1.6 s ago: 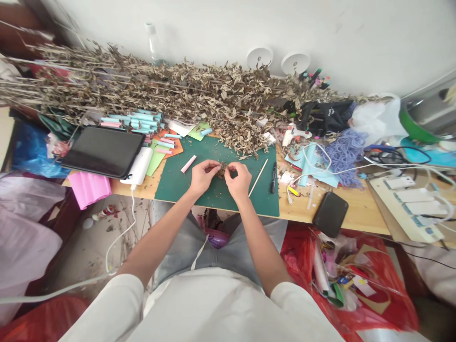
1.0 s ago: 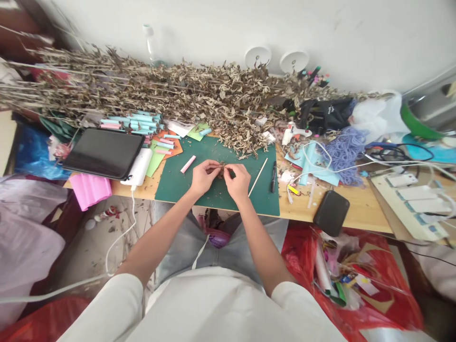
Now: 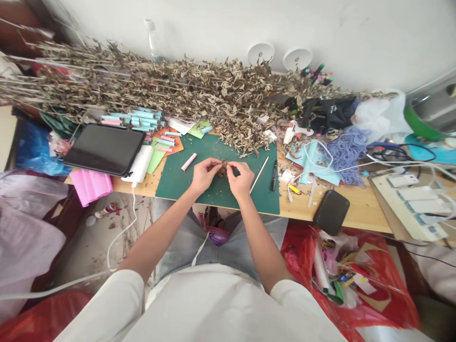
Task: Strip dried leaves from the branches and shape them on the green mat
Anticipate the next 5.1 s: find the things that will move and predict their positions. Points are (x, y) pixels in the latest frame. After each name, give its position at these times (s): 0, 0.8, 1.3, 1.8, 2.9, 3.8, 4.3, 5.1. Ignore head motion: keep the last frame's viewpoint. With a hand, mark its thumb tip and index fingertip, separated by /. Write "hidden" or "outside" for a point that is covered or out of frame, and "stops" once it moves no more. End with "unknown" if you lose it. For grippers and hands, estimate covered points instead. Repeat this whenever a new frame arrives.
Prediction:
pink paper tube: (189, 161) (189, 161) (189, 161) (189, 161) (189, 161) (203, 155) (213, 157) (212, 160)
left hand: (222, 165)/(221, 164) (224, 168)/(224, 166) (220, 163)/(224, 166) (211, 150)/(215, 150) (202, 132)/(223, 120) (208, 159)/(208, 157) (217, 160)/(217, 158) (217, 163)/(221, 159)
right hand: (230, 165)/(227, 166) (227, 167)/(223, 166) (233, 164)/(228, 162) (231, 159)/(230, 162) (217, 153)/(229, 134) (228, 162)/(226, 158) (232, 154)/(228, 153) (218, 161)/(216, 158)

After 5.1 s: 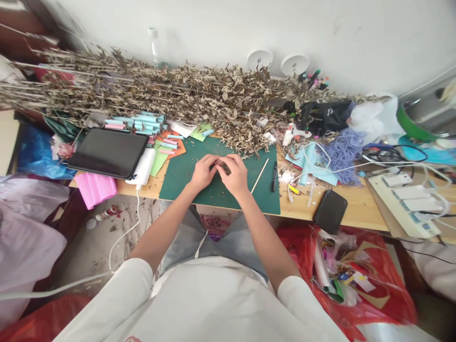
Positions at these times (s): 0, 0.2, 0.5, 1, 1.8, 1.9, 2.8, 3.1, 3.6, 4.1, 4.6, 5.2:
right hand: (220, 163)/(218, 160) (222, 162)/(218, 157) (221, 163)/(217, 160) (236, 156)/(231, 154) (226, 151)/(225, 150) (221, 152)/(220, 154) (218, 156)/(215, 155) (218, 158)/(217, 153) (247, 156)/(240, 153) (236, 164)/(230, 165) (221, 158)/(218, 158) (221, 159)/(216, 157)

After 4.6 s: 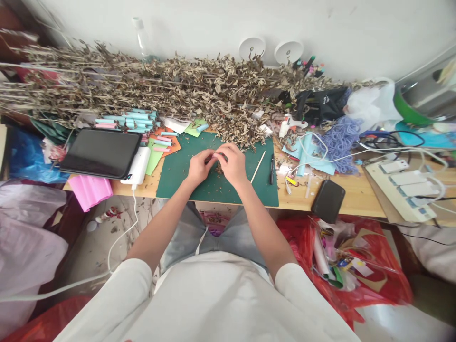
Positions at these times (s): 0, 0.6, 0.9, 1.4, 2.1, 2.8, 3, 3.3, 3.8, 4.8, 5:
thin wooden stick: (256, 170) (256, 170) (256, 170) (254, 170) (257, 154) (214, 145) (216, 137) (214, 140) (213, 141) (211, 136) (214, 137)
right hand: (217, 153)/(214, 153) (217, 155)/(212, 153) (223, 157)/(222, 154) (255, 170)/(259, 171) (248, 158)/(245, 159) (216, 149)/(213, 153) (216, 140)/(213, 146) (216, 142)/(212, 146) (213, 141)/(211, 150) (215, 138)/(211, 146) (216, 137)/(211, 145)

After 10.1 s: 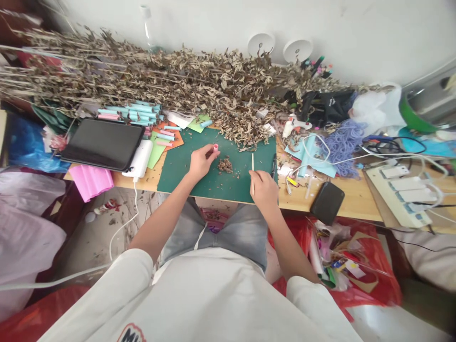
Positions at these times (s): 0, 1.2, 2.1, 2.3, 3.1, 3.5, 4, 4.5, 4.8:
right hand: (254, 180)/(248, 173) (219, 146)/(214, 145) (227, 172)/(227, 167) (227, 169)/(226, 171) (219, 146)/(217, 149) (219, 149)/(215, 144) (214, 151)/(213, 138) (216, 148)/(217, 136) (217, 147)/(216, 138)

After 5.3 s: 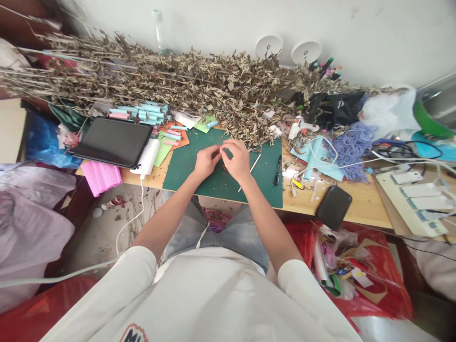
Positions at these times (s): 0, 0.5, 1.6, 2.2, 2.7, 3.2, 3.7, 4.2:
right hand: (223, 150)/(219, 149) (237, 162)/(233, 157) (240, 156)/(235, 157) (238, 163)/(232, 158) (239, 151)/(234, 149) (225, 149)/(222, 149) (224, 147)/(220, 149) (257, 174)/(247, 172)

